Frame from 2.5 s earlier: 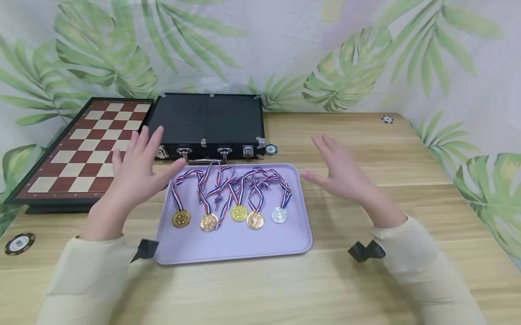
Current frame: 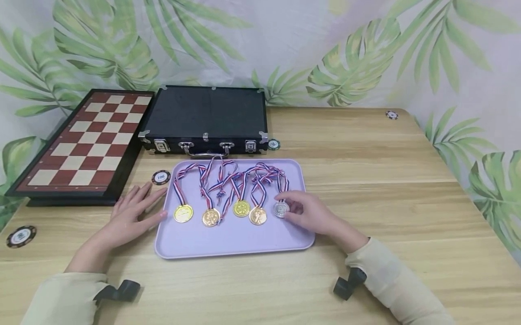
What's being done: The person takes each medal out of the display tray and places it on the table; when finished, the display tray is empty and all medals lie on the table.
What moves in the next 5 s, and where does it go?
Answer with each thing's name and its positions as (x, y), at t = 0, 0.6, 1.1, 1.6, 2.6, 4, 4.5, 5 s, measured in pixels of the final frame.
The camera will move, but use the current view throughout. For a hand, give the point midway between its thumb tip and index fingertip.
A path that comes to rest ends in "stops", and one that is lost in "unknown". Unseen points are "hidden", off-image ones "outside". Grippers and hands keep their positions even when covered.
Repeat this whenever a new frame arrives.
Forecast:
silver medal with striped ribbon: (281, 209) (305, 175) (331, 109) (339, 80) (313, 182) stops
bronze medal with striped ribbon: (257, 216) (257, 216) (257, 216) (257, 216) (257, 216) (258, 220) (261, 219) (284, 198)
right hand: (270, 208) (295, 168) (322, 105) (328, 79) (303, 177) (248, 216) (249, 216) (274, 193)

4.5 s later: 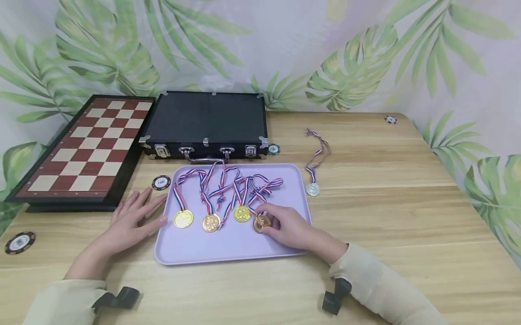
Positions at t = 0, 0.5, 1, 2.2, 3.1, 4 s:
bronze medal with striped ribbon: (261, 223) (284, 203) (337, 157) (338, 153) (332, 187) (331, 187)
right hand: (249, 221) (274, 198) (326, 155) (329, 151) (322, 185) (235, 205)

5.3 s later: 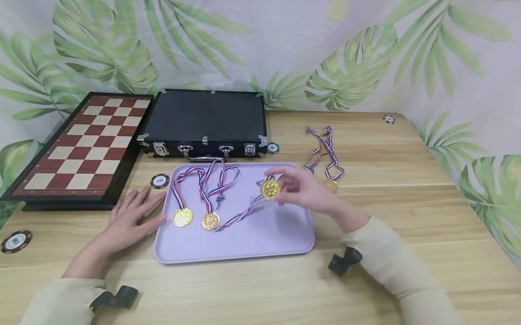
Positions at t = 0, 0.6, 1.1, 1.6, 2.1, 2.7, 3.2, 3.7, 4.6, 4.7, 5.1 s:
gold medal with striped ribbon: (270, 189) (342, 114) (366, 81) (348, 118) (352, 162) (355, 182) stops
right hand: (260, 188) (332, 113) (353, 79) (337, 116) (341, 159) (344, 179) (342, 174) (261, 173) (201, 217) stops

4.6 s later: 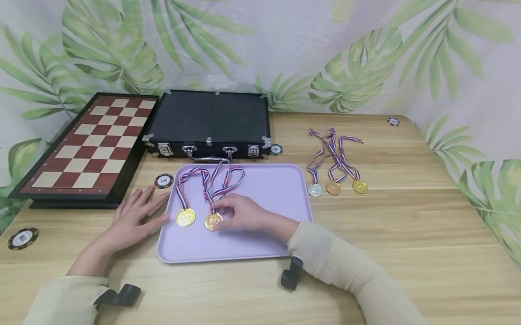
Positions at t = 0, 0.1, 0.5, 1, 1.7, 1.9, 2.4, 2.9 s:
bronze medal with striped ribbon: (213, 221) (214, 221) (215, 221) (228, 216) (274, 180) (298, 163) (361, 111) (396, 65)
right hand: (204, 217) (204, 219) (205, 220) (213, 214) (263, 177) (288, 162) (351, 109) (381, 64)

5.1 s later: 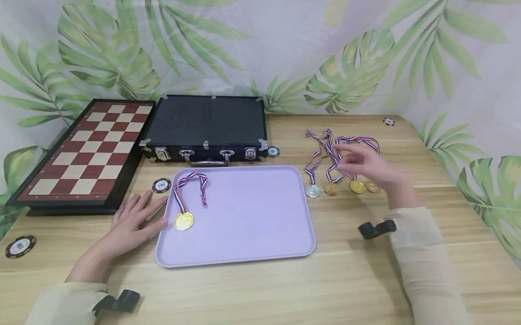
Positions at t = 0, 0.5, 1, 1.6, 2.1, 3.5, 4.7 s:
gold medal with striped ribbon: (183, 221) (183, 221) (183, 221) (183, 223) (185, 223) (307, 156) (440, 85)
right hand: (325, 157) (212, 185) (170, 215) (174, 219) (177, 222) (296, 156) (427, 83)

